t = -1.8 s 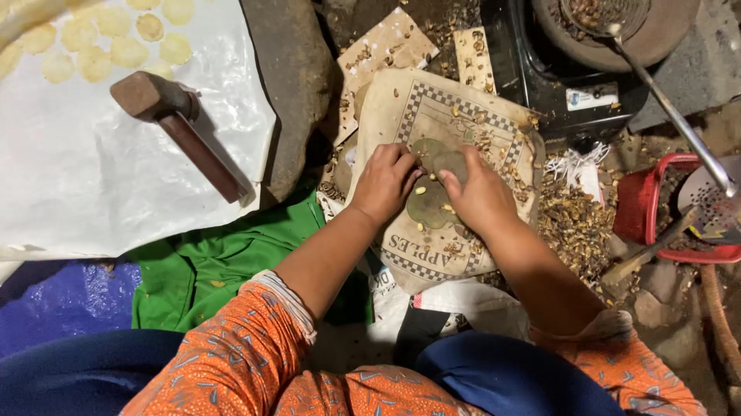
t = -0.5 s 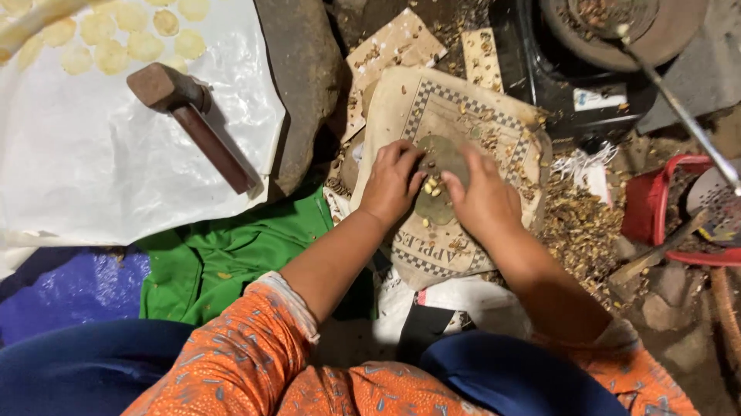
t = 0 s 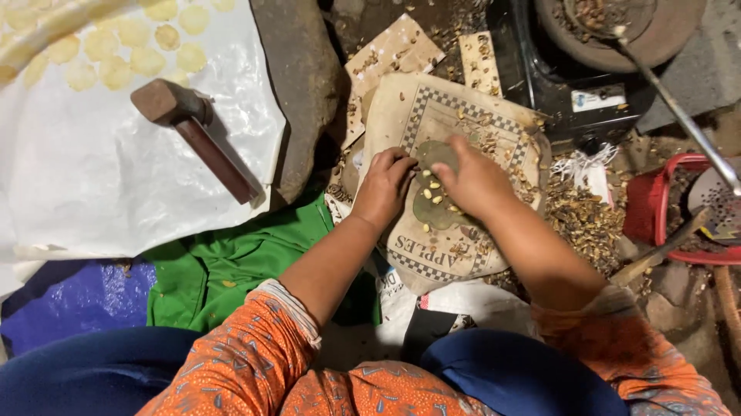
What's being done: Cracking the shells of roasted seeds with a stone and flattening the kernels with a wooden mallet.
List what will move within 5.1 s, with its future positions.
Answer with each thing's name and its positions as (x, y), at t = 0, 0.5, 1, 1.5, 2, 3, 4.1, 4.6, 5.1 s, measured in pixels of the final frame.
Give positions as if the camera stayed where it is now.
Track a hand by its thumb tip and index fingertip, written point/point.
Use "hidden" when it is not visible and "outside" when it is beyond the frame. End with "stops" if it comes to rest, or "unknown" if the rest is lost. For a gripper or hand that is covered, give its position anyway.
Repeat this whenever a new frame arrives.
round grey stone: (443, 159) (424, 167) (437, 154) (434, 168) (466, 162) (497, 152) stops
left hand: (412, 175)/(414, 161) (403, 177)/(400, 158) (403, 173)/(401, 163) (403, 173)/(401, 164) (437, 181)/(432, 148) (430, 204)/(428, 170) (435, 223)/(435, 213) (428, 219)/(435, 216) (402, 182)/(412, 192)
right hand: (436, 167)/(450, 141) (419, 185)/(422, 156) (430, 157)/(443, 131) (418, 186)/(429, 152) (464, 173)/(481, 145) (459, 185)/(454, 173) (468, 218)/(472, 209) (470, 211)/(468, 203) (453, 198)/(453, 194)

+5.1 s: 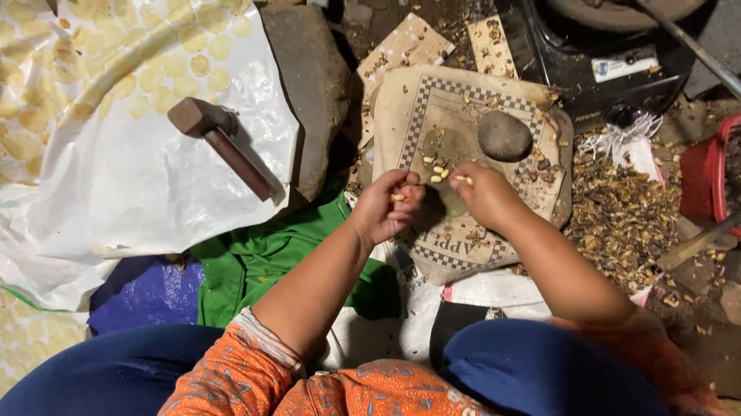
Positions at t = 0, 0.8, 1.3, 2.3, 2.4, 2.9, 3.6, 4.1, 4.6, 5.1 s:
wooden mallet: (217, 138) (217, 138) (217, 138) (217, 138) (217, 138) (217, 138) (265, 112) (267, 113) (267, 115) (236, 56)
handful of pale shelled kernels: (439, 174) (481, 184) (507, 190) (395, 196) (394, 201) (140, 41) (140, 86) (149, 88) (158, 89) (149, 102)
left hand: (403, 172)/(413, 181) (462, 170)/(480, 169) (432, 163)/(436, 156) (394, 179)/(405, 182) (390, 180)/(406, 181) (150, 11)/(166, 22) (165, 94)/(158, 84) (167, 96)/(162, 86) (173, 94)/(166, 85) (220, 63)/(212, 60)
right hand: (456, 183)/(457, 180) (464, 168)/(451, 172) (490, 194)/(489, 191) (425, 180)/(425, 169) (415, 188)/(409, 176) (247, 147)/(264, 122) (269, 131)/(286, 106) (269, 132)/(285, 109) (269, 133)/(286, 107) (246, 76)/(264, 66)

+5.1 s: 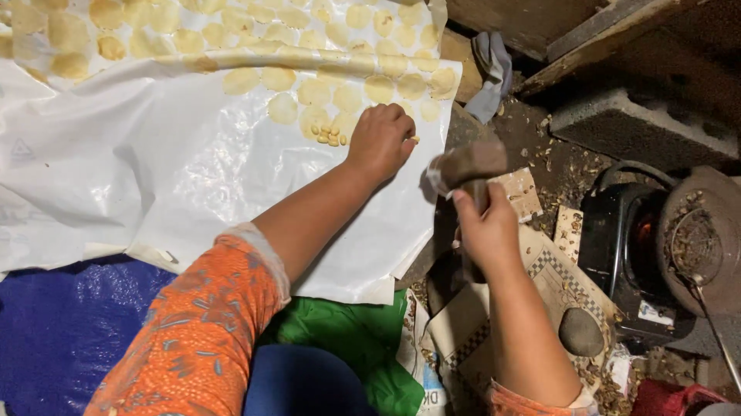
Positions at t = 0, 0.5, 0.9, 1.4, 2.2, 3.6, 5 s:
wooden mallet: (470, 179) (449, 139) (444, 137) (590, 88) (444, 142) (449, 173) (441, 171)
handful of pale shelled kernels: (329, 135) (329, 135) (329, 135) (329, 135) (328, 143) (300, 168) (300, 168)
left hand: (413, 145)/(409, 138) (359, 151)/(360, 136) (366, 148)/(371, 143) (404, 149)/(410, 143) (339, 149)/(331, 137) (368, 171)/(377, 160) (378, 184)/(376, 177)
right hand: (459, 195)/(472, 191) (436, 154)/(454, 154) (432, 150)/(443, 155) (574, 104)/(577, 111) (439, 148)/(457, 145) (438, 186)/(453, 182) (430, 186)/(444, 190)

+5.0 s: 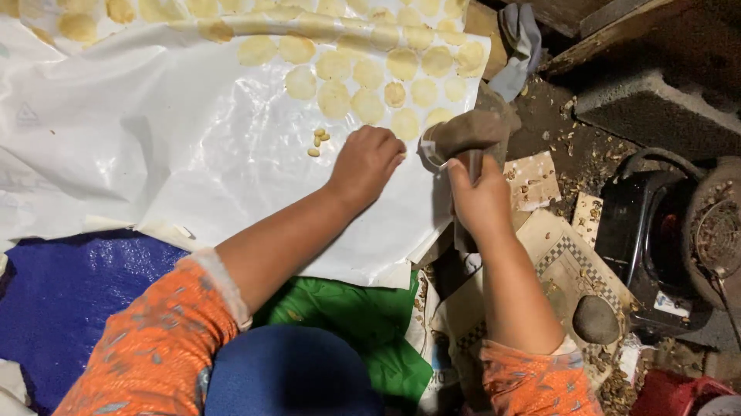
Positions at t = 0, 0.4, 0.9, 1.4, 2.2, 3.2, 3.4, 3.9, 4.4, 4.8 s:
wooden mallet: (467, 148) (435, 169) (452, 154) (549, 161) (451, 131) (386, 113) (462, 81) (375, 116) (366, 124) (409, 71)
left hand: (399, 160)/(398, 152) (368, 145)/(372, 130) (321, 170)/(326, 156) (417, 167)/(423, 140) (324, 156)/(324, 147) (315, 128)/(320, 108) (339, 137)/(343, 116) (296, 136)/(295, 127) (278, 145)/(289, 123) (304, 135)/(303, 102)
right hand: (453, 163)/(466, 168) (419, 185)/(450, 170) (438, 170)/(452, 165) (498, 178)/(490, 196) (433, 150)/(451, 152) (375, 132)/(386, 138) (417, 120)/(417, 133) (360, 140)/(390, 142) (351, 146)/(379, 137) (366, 118)/(385, 113)

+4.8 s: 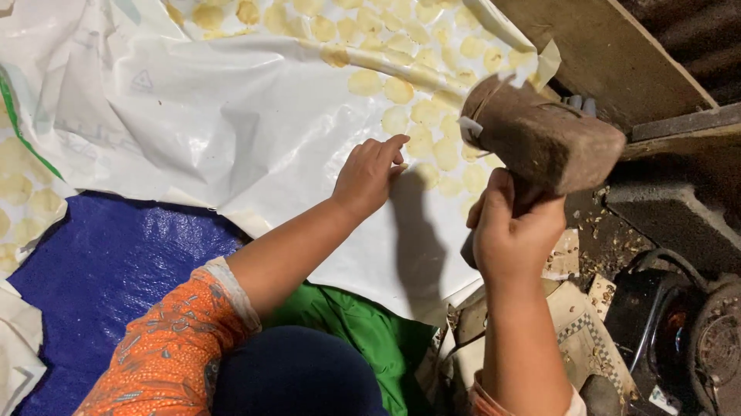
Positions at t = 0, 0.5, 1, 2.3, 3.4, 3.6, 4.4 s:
wooden mallet: (538, 153) (436, 152) (523, 176) (530, 227) stops
wire skimmer with metal handle: (719, 413) (719, 413) (719, 413) (719, 413) outside outside outside
left hand: (394, 168)/(406, 141) (357, 159)/(367, 132) (385, 165)/(367, 120) (610, 392)/(645, 398) outside/(614, 391) outside/(610, 382) outside
right hand: (489, 179)/(502, 178) (420, 170)/(443, 174) (492, 190)/(501, 202) outside outside outside outside

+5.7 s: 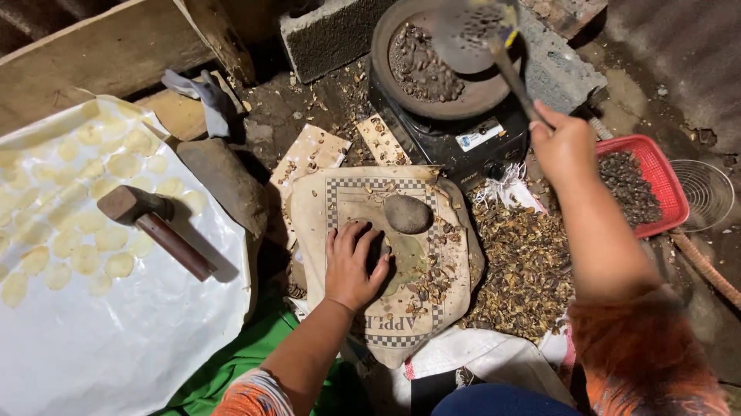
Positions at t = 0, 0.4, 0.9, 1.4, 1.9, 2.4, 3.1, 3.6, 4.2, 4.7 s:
round grey stone: (408, 214) (408, 214) (408, 214) (408, 214) (435, 219) (396, 251) (383, 239) (385, 241) (391, 230) (397, 234)
perforated spatula with wooden handle: (496, 49) (455, 93) (482, 59) (476, 89) (444, 112) stops
left hand: (386, 259)/(375, 232) (387, 261)/(376, 234) (386, 261)/(376, 234) (374, 255)/(357, 228) (381, 251)/(379, 237) (370, 253)/(366, 238) (365, 255)/(357, 235) (366, 248)/(362, 239) (357, 253)/(352, 233) (368, 250)/(362, 238)
right hand: (536, 126)/(539, 104) (503, 132)/(496, 124) (513, 141)/(516, 114) (507, 140)/(516, 117) (435, 216)/(431, 203) (389, 267)/(386, 240) (378, 258)/(377, 227) (377, 257)/(378, 227) (378, 238)/(389, 211) (385, 244)/(392, 219)

